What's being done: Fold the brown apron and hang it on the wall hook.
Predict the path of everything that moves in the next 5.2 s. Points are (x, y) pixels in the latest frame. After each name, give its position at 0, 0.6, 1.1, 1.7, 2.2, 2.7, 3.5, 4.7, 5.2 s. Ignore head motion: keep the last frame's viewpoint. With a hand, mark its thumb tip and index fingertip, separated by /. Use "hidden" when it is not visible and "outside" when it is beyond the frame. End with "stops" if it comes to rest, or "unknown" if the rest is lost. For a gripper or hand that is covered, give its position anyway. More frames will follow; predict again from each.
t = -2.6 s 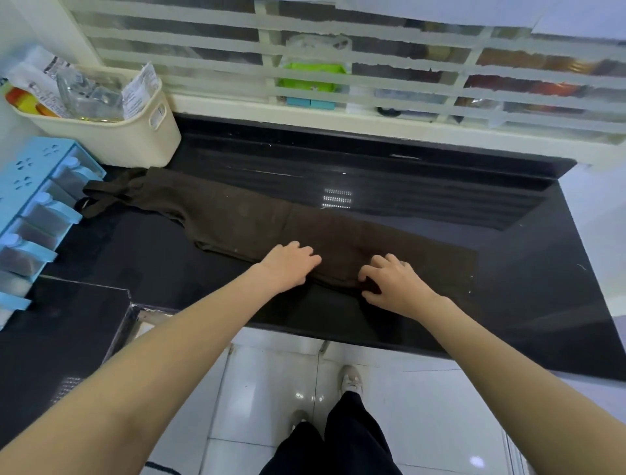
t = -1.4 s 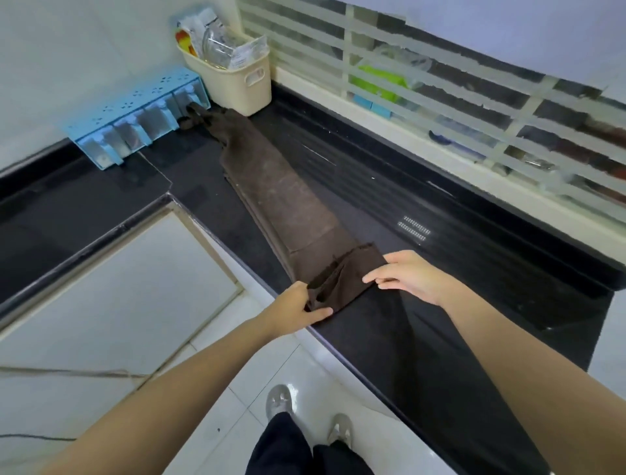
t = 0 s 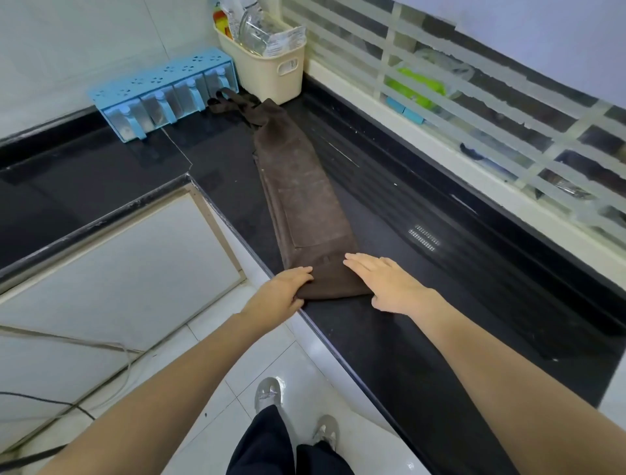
brown apron: (303, 206) (330, 210) (330, 210) (329, 189) (333, 187) (331, 191) (322, 200) (313, 181) (318, 179)
left hand: (304, 294)/(315, 270) (274, 256)/(275, 270) (311, 296)/(323, 255) (297, 243)/(300, 232) (299, 228)/(286, 223) (311, 231)/(320, 209) (290, 199)/(284, 202) (280, 214)/(268, 222) (295, 218)/(306, 185)
right hand: (375, 291)/(345, 256) (354, 261)/(357, 280) (358, 259)/(366, 260) (356, 248)/(350, 247) (357, 232)/(356, 246) (354, 239)/(356, 248) (347, 211)/(350, 210) (311, 198)/(317, 203) (320, 201)/(331, 204)

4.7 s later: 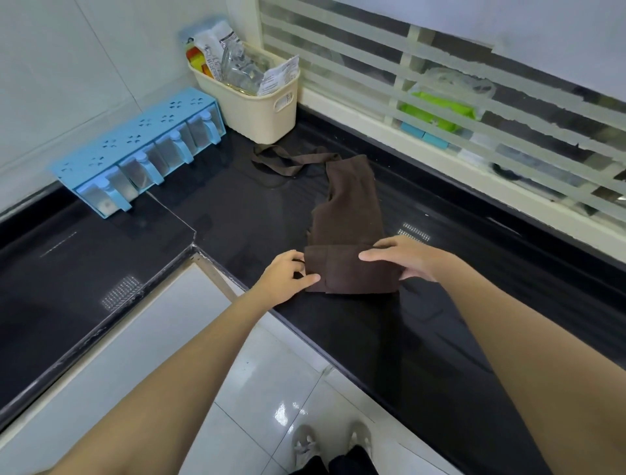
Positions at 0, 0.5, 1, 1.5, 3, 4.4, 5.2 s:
brown apron: (350, 235) (351, 228) (345, 214) (347, 226) (335, 247) (331, 145) (336, 121)
left hand: (318, 277)/(304, 287) (339, 281)/(339, 237) (330, 244)/(324, 224) (314, 223)/(299, 209) (324, 238)/(333, 207) (275, 154)/(279, 170) (319, 90)/(340, 56)
right hand: (358, 259)/(361, 259) (359, 253)/(367, 251) (367, 261)/(355, 228) (361, 232)/(368, 237) (338, 236)/(349, 204) (325, 146)/(346, 152) (337, 120)/(333, 116)

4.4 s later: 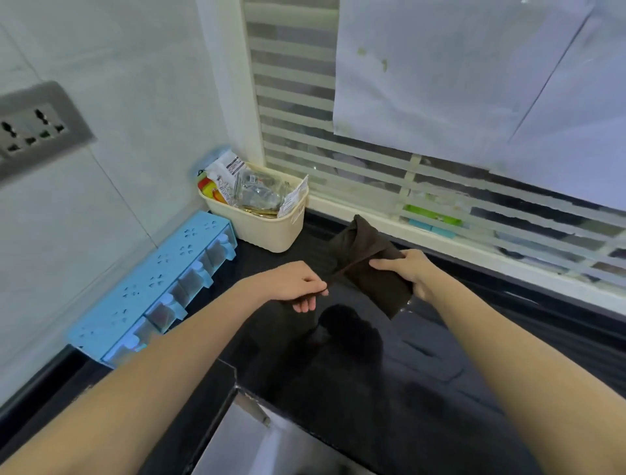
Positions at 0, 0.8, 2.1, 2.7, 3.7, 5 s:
brown apron: (372, 264) (394, 260) (354, 198) (352, 231) (307, 208) outside
left hand: (324, 284)/(326, 295) (378, 239)/(383, 202) (349, 187)/(353, 191) (345, 230)/(352, 222) (307, 201)/(309, 198) unknown
right hand: (366, 265)/(378, 262) (399, 262)/(384, 251) (412, 213)/(415, 213) (367, 194)/(369, 199) (308, 193)/(313, 175) outside

